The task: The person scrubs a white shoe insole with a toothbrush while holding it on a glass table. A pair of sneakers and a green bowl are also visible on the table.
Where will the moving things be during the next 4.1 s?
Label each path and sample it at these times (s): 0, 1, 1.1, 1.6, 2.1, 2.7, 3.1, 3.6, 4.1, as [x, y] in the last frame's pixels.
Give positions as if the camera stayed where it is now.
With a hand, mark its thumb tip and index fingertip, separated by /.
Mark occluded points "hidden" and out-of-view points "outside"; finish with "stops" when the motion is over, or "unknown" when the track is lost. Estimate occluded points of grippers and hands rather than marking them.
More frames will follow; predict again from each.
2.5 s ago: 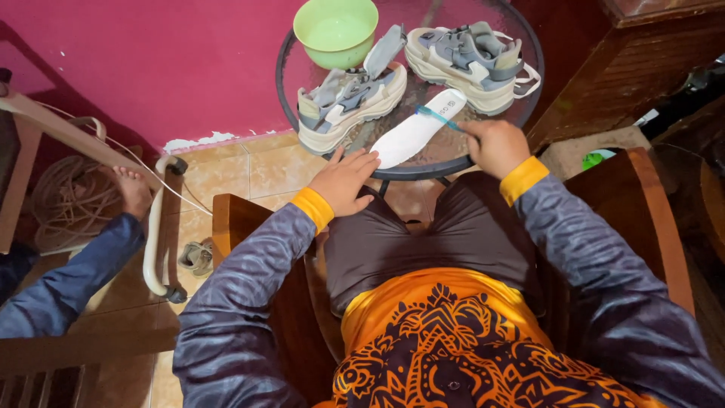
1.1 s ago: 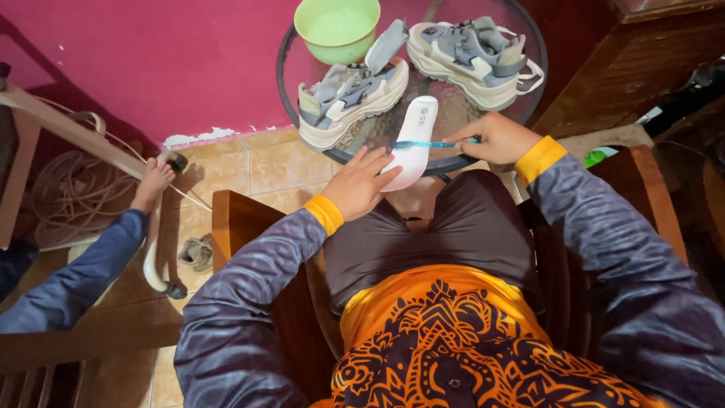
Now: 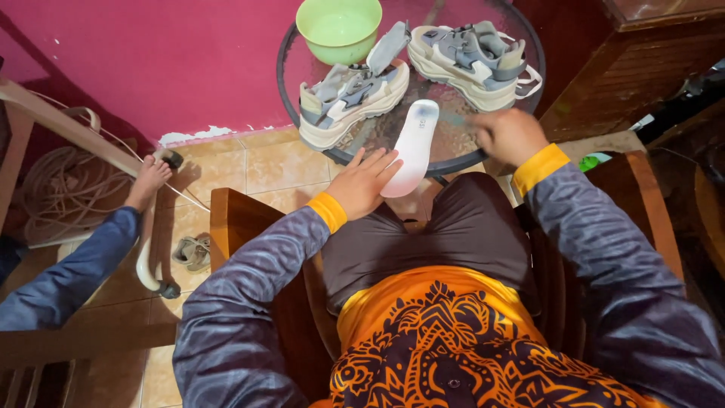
white shoe insole: [413, 147] [411, 149] [412, 148] [411, 149] [411, 148] [410, 148] [408, 150] [410, 148] [414, 132]
blue toothbrush: [455, 119] [448, 142] [452, 138] [461, 131] [439, 169] [468, 156] [471, 154] [449, 184] [454, 165]
left hand: [381, 196]/[401, 163] [385, 197]/[400, 163] [386, 196]/[400, 163] [387, 196]/[401, 163] [391, 195]/[401, 163] [397, 204]/[399, 163] [402, 208]/[398, 163] [404, 206]/[398, 160] [394, 181]/[395, 160]
right hand: [476, 132]/[467, 124] [468, 155]/[458, 143] [473, 154]/[464, 142] [480, 153]/[471, 142] [462, 183]/[452, 171] [488, 175]/[478, 163] [490, 175]/[481, 161] [474, 193]/[462, 184] [473, 180]/[464, 169]

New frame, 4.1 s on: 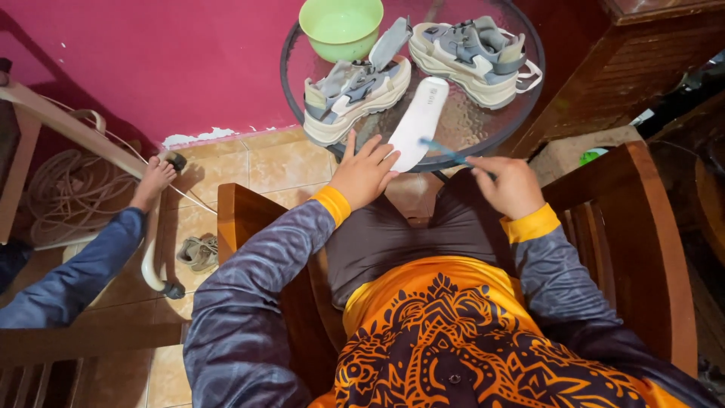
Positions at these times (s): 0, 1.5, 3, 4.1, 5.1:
blue toothbrush: [457, 156] [421, 175] [419, 135] [436, 122] [440, 132]
left hand: [397, 174]/[398, 154] [386, 170]/[384, 163] [384, 196]/[385, 164] [385, 162]/[388, 159] [391, 183]/[402, 168]
right hand: [476, 171]/[467, 161] [442, 192]/[429, 180] [433, 151]/[428, 142] [453, 138]/[447, 128] [459, 147]/[453, 136]

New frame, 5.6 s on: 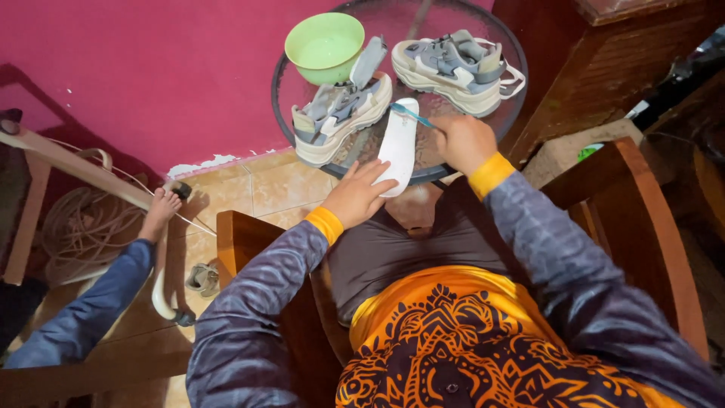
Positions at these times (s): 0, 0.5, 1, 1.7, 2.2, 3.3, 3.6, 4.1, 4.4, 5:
blue toothbrush: [423, 120] [420, 121] [423, 132] [443, 121] [449, 118] [419, 137] [428, 116] [439, 117] [428, 141] [431, 131]
right hand: [435, 133]/[429, 126] [437, 133]/[428, 125] [440, 144]/[433, 140] [459, 135]/[451, 126] [465, 137]/[457, 123] [436, 150]/[432, 144] [443, 127]/[437, 123] [455, 132]/[448, 121] [444, 155]/[442, 148] [447, 150]/[441, 137]

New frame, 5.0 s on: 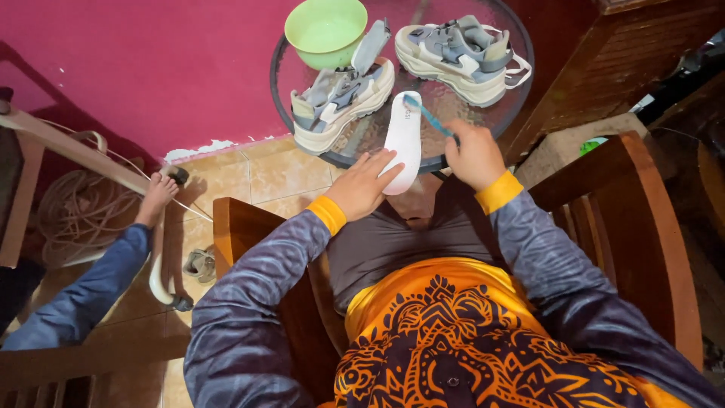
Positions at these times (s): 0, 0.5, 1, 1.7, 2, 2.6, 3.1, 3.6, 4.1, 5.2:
blue toothbrush: [433, 120] [425, 103] [427, 106] [432, 108] [437, 118] [423, 119] [423, 141] [428, 132] [428, 106] [427, 108]
right hand: [448, 140]/[443, 126] [433, 119]/[430, 110] [441, 124]/[432, 116] [447, 128]/[443, 117] [455, 139]/[449, 130] [442, 135]/[434, 126] [443, 154]/[436, 147] [449, 148]/[446, 144] [445, 124]/[440, 115] [441, 126]/[436, 119]

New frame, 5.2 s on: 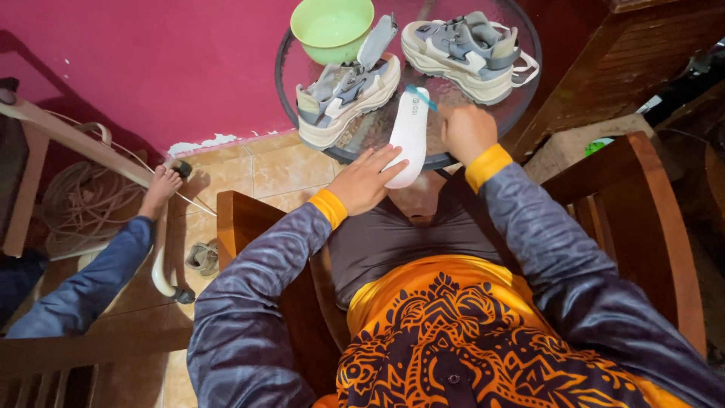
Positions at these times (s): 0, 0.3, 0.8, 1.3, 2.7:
blue toothbrush: [432, 104] [427, 120] [435, 115] [436, 133] [459, 144]
right hand: [445, 124]/[440, 116] [445, 139]/[441, 134] [452, 133]/[446, 122] [456, 150]/[447, 139] [479, 159]/[470, 150]

